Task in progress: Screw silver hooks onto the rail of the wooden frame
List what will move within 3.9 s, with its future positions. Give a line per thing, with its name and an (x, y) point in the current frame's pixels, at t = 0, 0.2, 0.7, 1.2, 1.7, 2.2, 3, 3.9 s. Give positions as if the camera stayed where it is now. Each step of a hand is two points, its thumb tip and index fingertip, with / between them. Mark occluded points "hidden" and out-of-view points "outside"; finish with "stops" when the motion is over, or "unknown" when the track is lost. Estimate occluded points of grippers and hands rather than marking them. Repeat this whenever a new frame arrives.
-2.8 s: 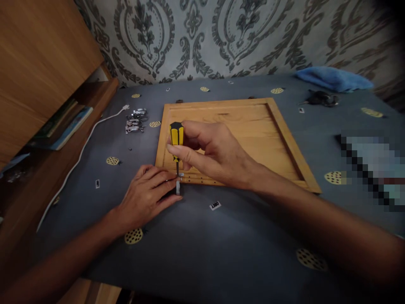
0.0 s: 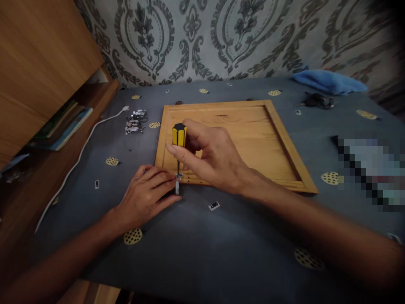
yellow and black screwdriver: (179, 144) (179, 144) (175, 151) (178, 152) (178, 150) (184, 144) (179, 151) (180, 147)
left hand: (181, 194)/(178, 186) (181, 195)/(179, 185) (180, 194)/(179, 184) (181, 195)/(179, 185) (181, 194)/(178, 186) (181, 195)/(178, 186) (180, 199)/(169, 172) (182, 196)/(179, 173)
right hand: (162, 149)/(189, 153) (162, 150)/(187, 153) (164, 159)/(191, 159) (166, 163)/(191, 160) (166, 157)/(190, 158) (169, 151)/(187, 154) (168, 158)/(190, 160) (173, 152)/(195, 157)

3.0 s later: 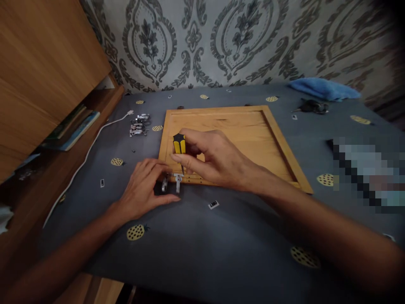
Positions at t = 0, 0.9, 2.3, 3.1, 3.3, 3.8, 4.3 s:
yellow and black screwdriver: (180, 150) (182, 147) (208, 147) (211, 153) (211, 154) (207, 153) (197, 151)
left hand: (181, 197)/(171, 172) (183, 195)/(180, 173) (183, 192)/(180, 174) (182, 191)/(180, 175) (182, 192)/(181, 175) (182, 193)/(180, 173) (144, 155)/(148, 152)
right hand: (171, 157)/(190, 158) (175, 152)/(195, 156) (197, 149)/(198, 153) (198, 159)/(197, 155) (198, 159)/(199, 157) (196, 157)/(197, 158) (187, 156)/(192, 161)

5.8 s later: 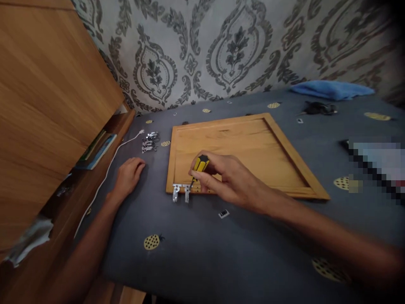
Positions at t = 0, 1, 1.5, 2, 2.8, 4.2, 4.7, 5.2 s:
left hand: (144, 164)/(146, 167) (177, 180)/(179, 182) (191, 184)/(192, 187) (189, 185)/(191, 189) (190, 186)/(194, 188) (194, 205)/(191, 185) stops
right hand: (190, 173)/(196, 176) (194, 171)/(205, 176) (195, 170)/(206, 173) (195, 171)/(204, 172) (195, 170)/(204, 172) (192, 164)/(198, 167) (191, 166)/(198, 169) (189, 171)/(197, 172)

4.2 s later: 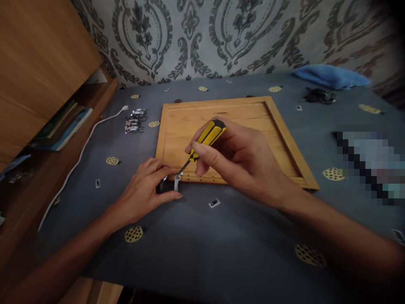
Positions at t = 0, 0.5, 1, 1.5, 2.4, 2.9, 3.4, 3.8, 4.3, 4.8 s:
yellow and black screwdriver: (202, 144) (201, 146) (198, 148) (199, 147) (184, 144) (174, 144) (174, 144) (173, 142) (174, 142) (177, 147)
left hand: (183, 194)/(181, 172) (183, 193)/(181, 173) (184, 194)/(181, 173) (170, 199)/(177, 181) (174, 193)/(180, 184) stops
right hand: (187, 147)/(194, 151) (185, 150)/(194, 154) (183, 156)/(191, 157) (182, 156)/(193, 159) (176, 147)/(186, 155) (159, 149)/(181, 149) (161, 152)/(182, 149) (165, 150)/(171, 154) (167, 154)/(178, 151) (165, 157)/(175, 148)

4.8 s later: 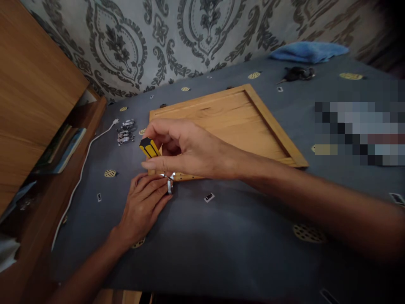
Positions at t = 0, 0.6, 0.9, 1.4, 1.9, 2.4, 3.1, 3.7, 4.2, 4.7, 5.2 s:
yellow and black screwdriver: (153, 153) (153, 151) (153, 154) (151, 152) (150, 152) (141, 153) (145, 149) (144, 148) (146, 146) (147, 143) (149, 139)
right hand: (144, 163)/(150, 154) (146, 158)/(141, 152) (141, 161)/(148, 155) (143, 158)/(143, 152) (143, 161)/(144, 158) (137, 156)/(130, 153) (139, 154)/(141, 148) (134, 154)/(140, 145) (137, 148)/(144, 144) (139, 146)/(155, 143) (143, 144)/(153, 141)

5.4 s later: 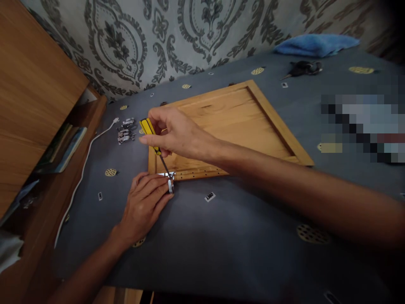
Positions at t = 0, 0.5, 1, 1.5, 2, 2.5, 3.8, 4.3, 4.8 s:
yellow and black screwdriver: (152, 138) (149, 138) (148, 140) (148, 140) (147, 140) (147, 140) (146, 146) stops
right hand: (140, 140)/(155, 132) (139, 144)/(153, 139) (139, 145)/(152, 141) (140, 145)/(152, 139) (142, 147)/(152, 144) (143, 148)/(151, 147) (138, 155)/(154, 147) (142, 155)/(155, 150) (138, 156)/(157, 147)

